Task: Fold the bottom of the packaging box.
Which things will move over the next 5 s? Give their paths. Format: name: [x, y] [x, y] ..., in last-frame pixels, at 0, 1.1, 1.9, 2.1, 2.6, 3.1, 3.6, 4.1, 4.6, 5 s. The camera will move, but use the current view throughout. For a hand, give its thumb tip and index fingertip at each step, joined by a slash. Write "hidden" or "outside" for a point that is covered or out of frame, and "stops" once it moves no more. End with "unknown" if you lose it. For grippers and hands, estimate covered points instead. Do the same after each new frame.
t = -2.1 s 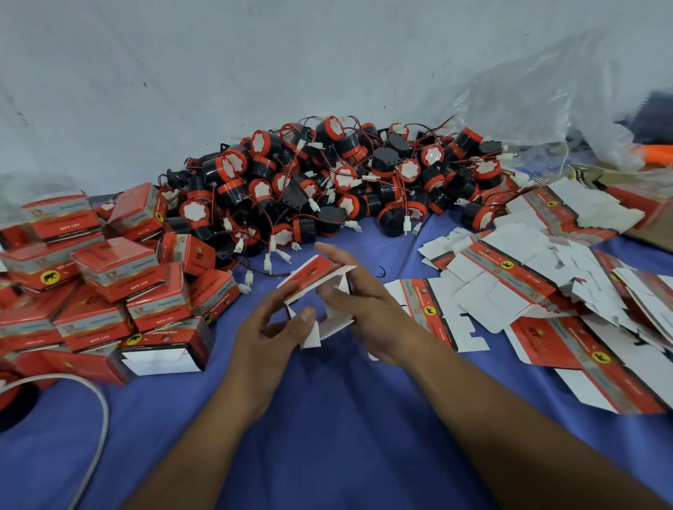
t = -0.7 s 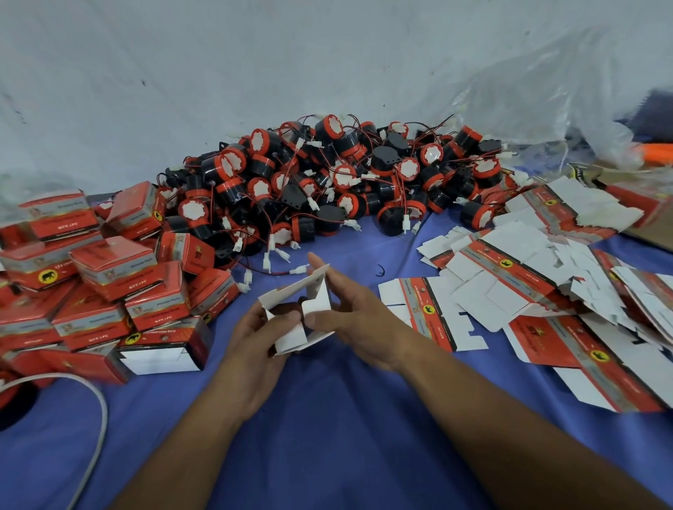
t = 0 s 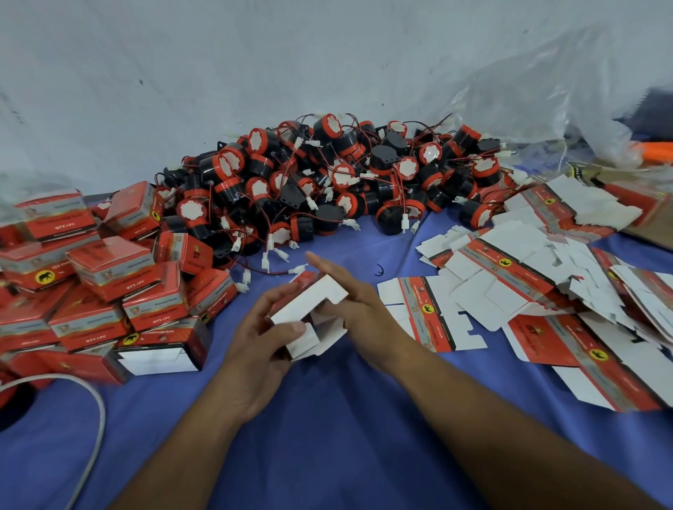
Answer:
red packaging box: [309, 315] [325, 296] [329, 313] [302, 312] [301, 313] [292, 308] [301, 310] stops
left hand: [301, 324]/[305, 290] [324, 335]/[304, 266] [342, 336]/[320, 273] [311, 321]/[293, 270] [323, 340]/[290, 266] [313, 327]/[266, 256] [330, 338]/[289, 265] [322, 326]/[285, 265] [319, 333]/[274, 275] [319, 331]/[280, 274]
right hand: [313, 304]/[299, 255] [340, 245]/[320, 264] [332, 243]/[303, 273] [309, 265]/[284, 274] [306, 308]/[300, 270] [294, 306]/[295, 272] [305, 298]/[301, 271] [300, 282]/[293, 278] [297, 299]/[293, 257] [299, 302]/[290, 257]

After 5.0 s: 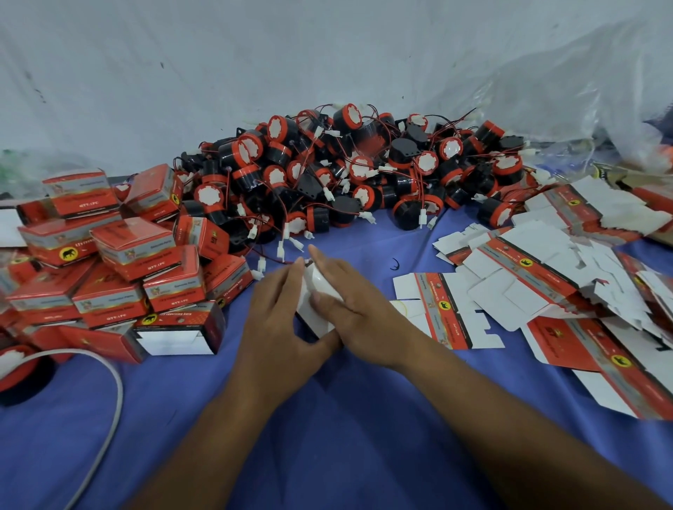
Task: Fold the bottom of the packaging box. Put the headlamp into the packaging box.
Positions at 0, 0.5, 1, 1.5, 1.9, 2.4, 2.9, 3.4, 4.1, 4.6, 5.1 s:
red packaging box: [317, 301] [317, 302] [323, 300] [312, 288] [318, 291] [325, 294] [325, 294] [330, 302] [328, 302] [320, 305] [333, 308]
black and red headlamp: [409, 212] [409, 212] [409, 212] [409, 212] [409, 212] [404, 210] [383, 276] [367, 271] [388, 227] [322, 310] [326, 313]
left hand: [336, 322]/[299, 263] [335, 328]/[296, 271] [339, 321]/[297, 264] [323, 323]/[307, 280] [314, 305]/[298, 306] [321, 308]/[306, 288] [318, 310]/[307, 288] [312, 318]/[307, 295] [316, 313]/[304, 291] [328, 322]/[319, 282] [326, 324]/[322, 305]
right hand: [317, 292]/[310, 246] [316, 288]/[313, 239] [316, 294]/[310, 250] [345, 319]/[330, 282] [324, 303]/[354, 300] [414, 218]/[403, 219] [436, 199]/[407, 223] [379, 258]/[386, 257] [384, 239]/[396, 213] [332, 315]/[334, 301] [374, 256]/[369, 241]

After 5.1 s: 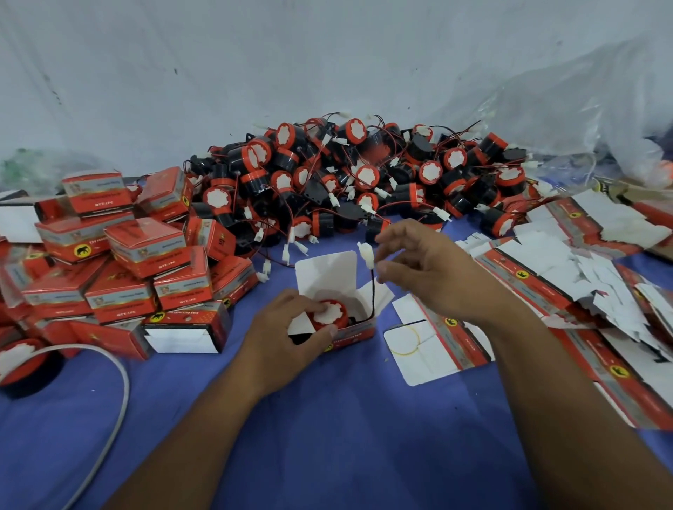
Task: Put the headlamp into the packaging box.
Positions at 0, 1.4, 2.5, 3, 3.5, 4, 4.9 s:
red packaging box: [336, 311] [328, 308] [328, 303] [328, 299] [327, 298] [331, 313] [327, 318]
left hand: [330, 327]/[326, 308] [334, 324]/[328, 310] [325, 320]/[306, 290] [329, 313]/[307, 263] [324, 307]/[322, 305] [315, 307]/[301, 289] [314, 311]/[320, 288]
right hand: [379, 262]/[374, 247] [335, 306]/[344, 317] [341, 288]/[359, 291] [348, 290]/[357, 288] [345, 294]/[347, 267] [343, 288]/[333, 283] [338, 308]/[325, 289]

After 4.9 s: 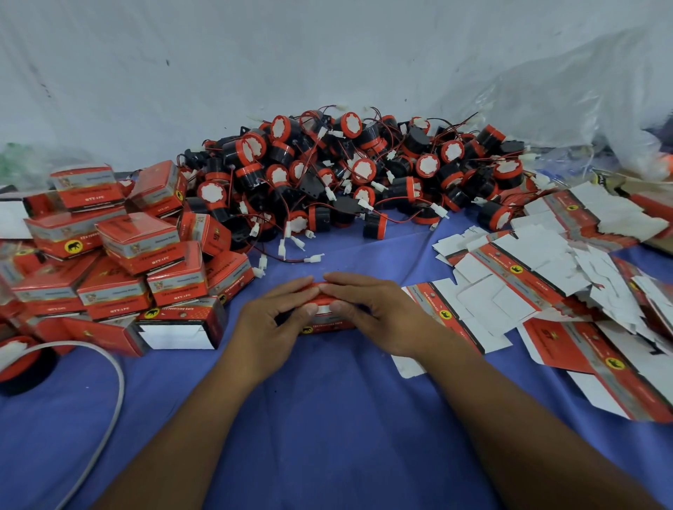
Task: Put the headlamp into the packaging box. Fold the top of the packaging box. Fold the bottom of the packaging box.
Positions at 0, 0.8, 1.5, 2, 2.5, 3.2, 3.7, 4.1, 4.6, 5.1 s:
red packaging box: [324, 312] [323, 305] [304, 241] [175, 208] stops
red packaging box: [445, 320] [445, 320] [445, 320] [445, 320] [438, 314] [312, 278] [331, 286] [319, 304] [331, 302] [308, 296]
left hand: [310, 306]/[317, 283] [306, 304]/[311, 283] [290, 303]/[293, 313] [290, 302]/[292, 315] [294, 302]/[299, 306] [304, 313]/[265, 249] [332, 318]/[310, 250] [316, 316]/[297, 239] [326, 333]/[330, 267] [323, 305]/[299, 259]
right hand: [335, 302]/[321, 283] [329, 327]/[329, 284] [298, 249]/[317, 225] [354, 288]/[362, 255] [419, 280]/[438, 279] [316, 314]/[324, 259] [316, 313]/[311, 298] [324, 325]/[315, 314] [334, 272]/[333, 282] [331, 260]/[299, 268]

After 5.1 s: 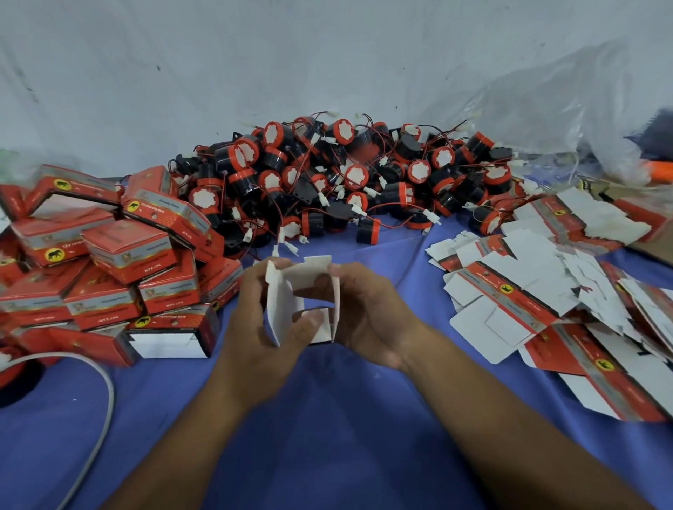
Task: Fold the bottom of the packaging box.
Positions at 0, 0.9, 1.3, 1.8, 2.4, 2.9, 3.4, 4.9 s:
red packaging box: [303, 302] [316, 319] [316, 328] [310, 315] [310, 323] [301, 308] [307, 312] [311, 317]
left hand: [318, 311]/[294, 265] [341, 337]/[314, 279] [337, 344]/[322, 287] [346, 354]/[320, 255] [338, 346]/[316, 270] [332, 338]/[295, 268] [321, 323]/[307, 269] [330, 338]/[303, 274]
right hand: [326, 266]/[293, 274] [320, 266]/[311, 282] [313, 307]/[311, 291] [300, 289]/[291, 276] [309, 290]/[290, 289] [300, 301]/[297, 275] [302, 297]/[291, 278] [302, 298]/[314, 248]

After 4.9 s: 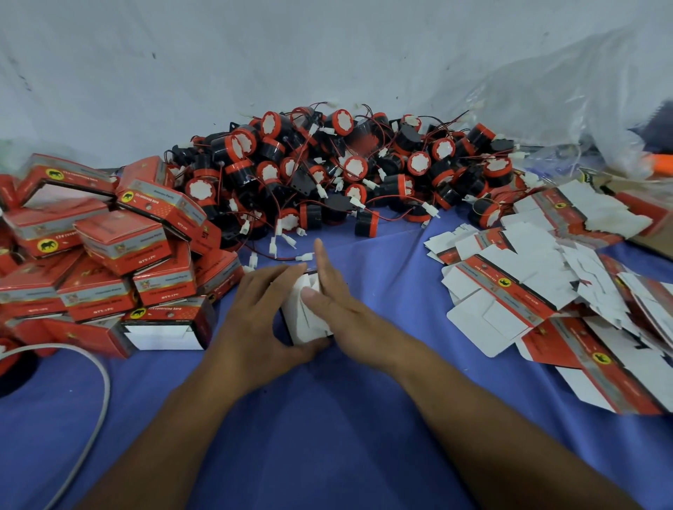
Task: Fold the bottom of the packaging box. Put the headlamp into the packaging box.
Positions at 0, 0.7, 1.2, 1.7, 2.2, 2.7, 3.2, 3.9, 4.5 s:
red packaging box: [307, 309] [301, 286] [309, 286] [314, 288] [319, 288] [322, 290] [313, 290] [313, 305] [311, 300]
black and red headlamp: [366, 224] [366, 224] [366, 224] [366, 214] [365, 207] [367, 218] [330, 286] [320, 309] [309, 317]
left hand: [326, 331]/[300, 266] [295, 327]/[286, 273] [296, 298]/[286, 290] [299, 312]/[280, 293] [304, 313]/[286, 294] [309, 312]/[293, 290] [314, 314]/[306, 297] [297, 304]/[310, 310] [304, 307]/[320, 308]
right hand: [298, 290]/[311, 240] [318, 319]/[296, 261] [305, 305]/[329, 292] [356, 246]/[371, 220] [351, 223]/[375, 198] [364, 220]/[362, 195] [336, 289]/[334, 288] [317, 276]/[317, 273] [310, 298]/[299, 293]

